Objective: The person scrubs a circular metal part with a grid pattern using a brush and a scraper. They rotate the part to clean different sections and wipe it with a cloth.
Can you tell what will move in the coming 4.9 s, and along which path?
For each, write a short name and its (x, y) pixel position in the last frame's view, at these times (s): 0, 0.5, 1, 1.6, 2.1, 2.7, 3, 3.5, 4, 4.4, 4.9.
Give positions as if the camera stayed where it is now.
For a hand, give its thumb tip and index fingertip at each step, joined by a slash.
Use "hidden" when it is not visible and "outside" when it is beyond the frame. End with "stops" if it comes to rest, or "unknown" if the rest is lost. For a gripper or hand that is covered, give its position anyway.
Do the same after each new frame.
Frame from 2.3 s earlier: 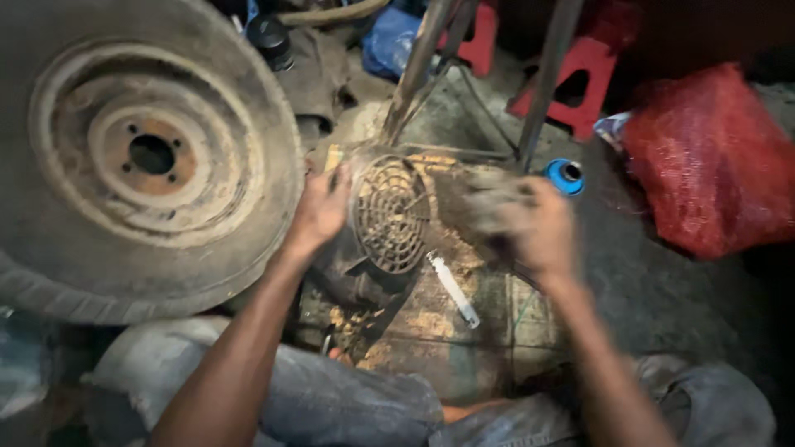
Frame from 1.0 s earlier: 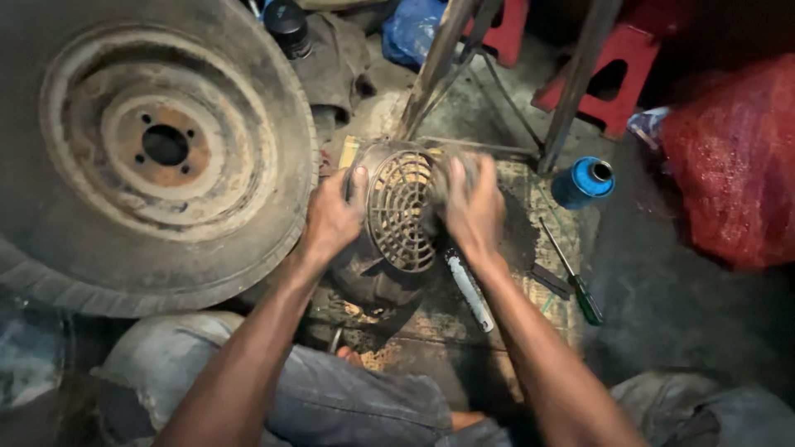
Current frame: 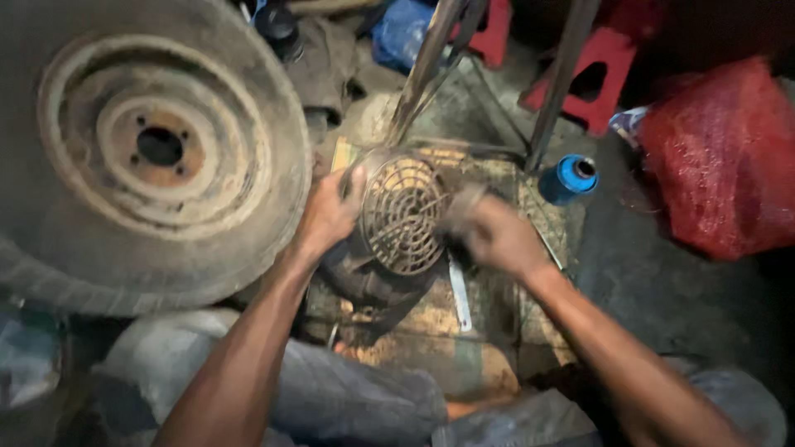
round fan cover with grille: (390, 231) (392, 234) (391, 235) (388, 231) (387, 238) (386, 238) (389, 235) (391, 240) (398, 274) (405, 274) (408, 275)
dirty grey cloth: (461, 219) (435, 255) (447, 206) (405, 251) (451, 200) (504, 352) stops
green-handled screwdriver: (550, 252) (550, 252) (550, 252) (550, 252) (550, 252) (550, 252) (566, 249) (523, 255) (543, 203) (513, 208) (519, 212)
left hand: (363, 169)/(364, 167) (363, 172)/(361, 180) (359, 171)/(358, 188) (349, 171)/(348, 188) (346, 172)/(346, 191) (345, 169)/(345, 174) (370, 171)/(336, 165) (387, 210)/(358, 176) (392, 229)/(379, 206) (403, 239)/(364, 203) (414, 246)/(367, 201)
right hand: (468, 232)/(445, 207) (453, 289)/(419, 260) (448, 203)/(453, 183) (409, 286)/(388, 256) (445, 225)/(435, 185) (536, 321)/(512, 315) (560, 253)/(576, 256) (524, 226)/(495, 205) (525, 207)/(508, 207) (498, 208)/(482, 222) (481, 235)/(491, 226)

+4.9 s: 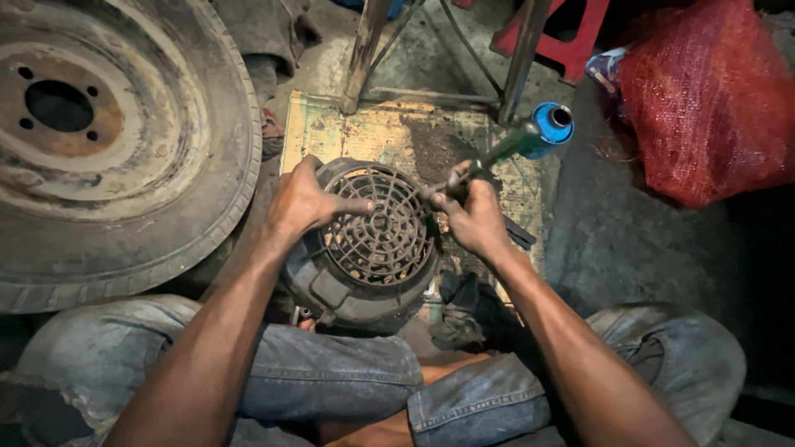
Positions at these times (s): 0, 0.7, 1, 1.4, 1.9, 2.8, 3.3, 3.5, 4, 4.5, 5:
green-handled screwdriver: (482, 166) (462, 184) (481, 175) (445, 196) (449, 200) (451, 189) (453, 194) (446, 197) (453, 202) (439, 199) (467, 192)
right hand: (441, 197)/(452, 187) (434, 217)/(436, 208) (446, 207)/(452, 199) (430, 217)/(431, 217) (427, 221)/(430, 217) (436, 214)/(433, 211) (427, 207)/(427, 212) (427, 220)/(430, 221) (433, 214)/(435, 218) (419, 215)/(427, 214) (423, 209)/(440, 212)

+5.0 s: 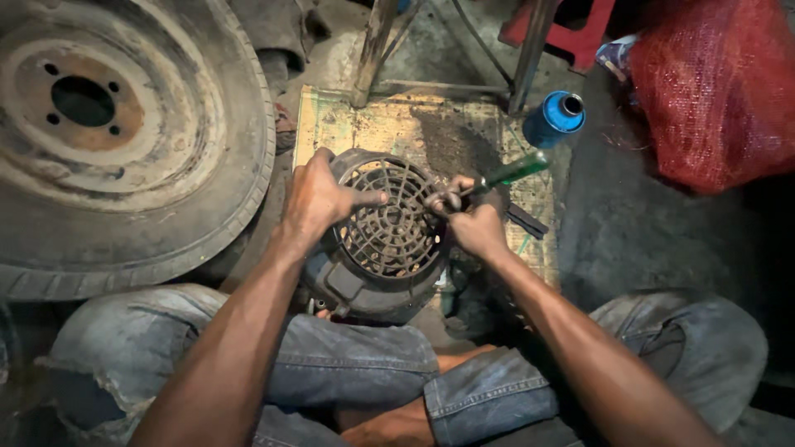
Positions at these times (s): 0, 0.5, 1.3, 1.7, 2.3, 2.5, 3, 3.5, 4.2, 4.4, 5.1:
green-handled screwdriver: (484, 184) (473, 187) (460, 202) (473, 187) (480, 179) (469, 195) (481, 178) (481, 180) (464, 181) (464, 188) (484, 189)
right hand: (436, 203)/(453, 207) (434, 199)/(437, 203) (453, 216)/(449, 219) (446, 200)/(446, 205) (447, 194)/(450, 197) (446, 201)/(443, 204) (432, 200)/(451, 202) (435, 201)/(452, 205) (446, 198)/(442, 201) (442, 204)/(442, 208) (444, 213)/(455, 216)

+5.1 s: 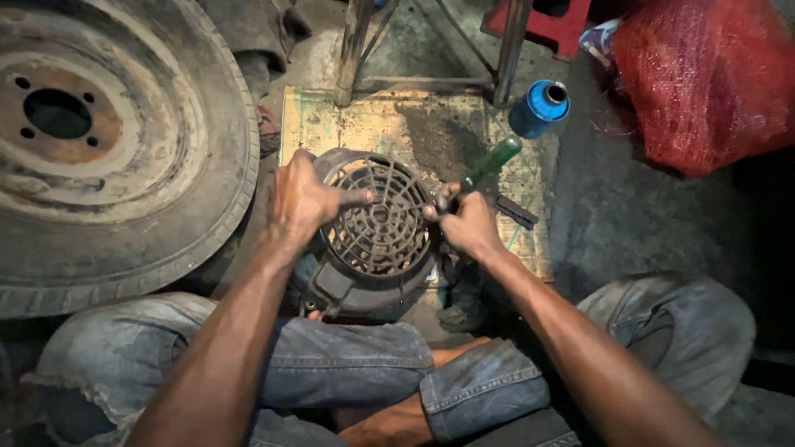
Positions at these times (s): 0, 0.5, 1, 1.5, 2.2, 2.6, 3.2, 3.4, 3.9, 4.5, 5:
round fan cover with grille: (368, 232) (368, 233) (367, 234) (368, 232) (365, 232) (366, 229) (362, 219) stops
green-handled screwdriver: (468, 184) (463, 189) (497, 170) (457, 190) (473, 184) (461, 190) (446, 212) (463, 209) (473, 211) (456, 218) (491, 195)
right hand: (430, 210)/(441, 213) (437, 198)/(436, 208) (458, 195)/(468, 199) (438, 208)/(436, 212) (446, 214)/(445, 213) (437, 221)/(438, 214) (421, 226)/(421, 222) (420, 219)/(437, 215) (428, 210)/(445, 214) (419, 218)/(429, 217) (434, 204)/(451, 207)

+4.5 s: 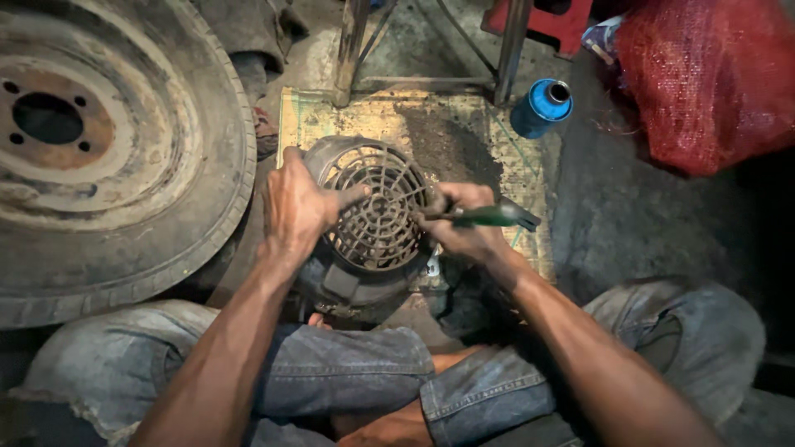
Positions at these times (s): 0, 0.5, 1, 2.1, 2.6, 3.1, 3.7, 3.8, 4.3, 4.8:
round fan cover with grille: (366, 219) (366, 217) (364, 216) (366, 212) (365, 213) (363, 205) (367, 202) (367, 200) (366, 202) (361, 202)
green-handled screwdriver: (460, 217) (495, 193) (472, 205) (454, 219) (456, 217) (468, 217) (430, 238) (461, 203) (472, 188) (467, 195)
left hand: (363, 190)/(300, 165) (367, 187)/(303, 158) (366, 186)/(299, 159) (369, 185)/(302, 154) (366, 190)/(304, 162) (364, 181)/(297, 149) (373, 182)/(298, 140) (369, 180)/(298, 140) (362, 182)/(298, 149) (363, 181)/(292, 144)
right hand: (422, 218)/(432, 217) (437, 203)/(454, 206) (419, 210)/(439, 216) (417, 208)/(434, 213) (415, 212)/(426, 214) (419, 216)/(442, 223) (403, 216)/(418, 223) (413, 206)/(426, 201) (417, 209)/(439, 214) (417, 210)/(438, 213)

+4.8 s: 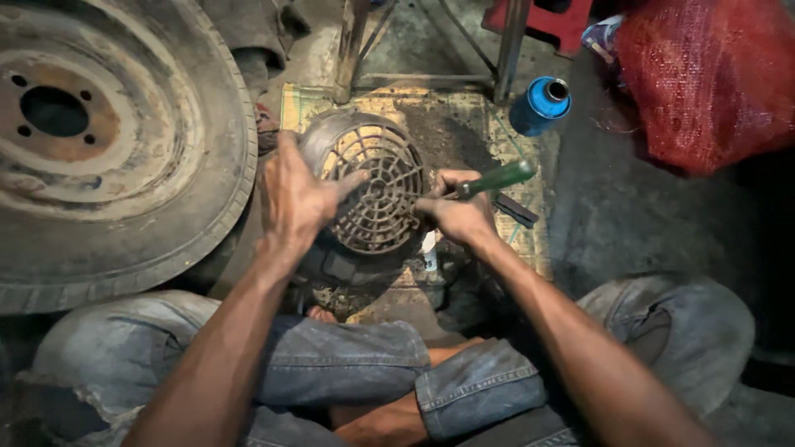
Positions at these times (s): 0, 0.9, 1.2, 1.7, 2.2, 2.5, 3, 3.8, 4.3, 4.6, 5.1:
green-handled screwdriver: (467, 190) (448, 224) (462, 215) (449, 204) (423, 260) (461, 207) (426, 248) (425, 208) (490, 183) (451, 200) (459, 190)
left hand: (364, 174)/(294, 136) (359, 164)/(289, 137) (357, 166)/(287, 136) (359, 168)/(288, 139) (360, 163)/(284, 135) (353, 163)/(284, 135) (359, 165)/(289, 137) (370, 170)/(303, 134) (367, 175)/(303, 147) (370, 176)/(307, 147) (375, 179)/(311, 143)
right hand: (417, 205)/(437, 208) (409, 216)/(427, 219) (411, 211)/(431, 219) (400, 207)/(420, 214) (384, 237)/(403, 241) (410, 218)/(433, 222) (386, 244)/(399, 242) (383, 204)/(406, 203) (428, 179)/(449, 186) (414, 181)/(433, 189) (416, 179)/(439, 186)

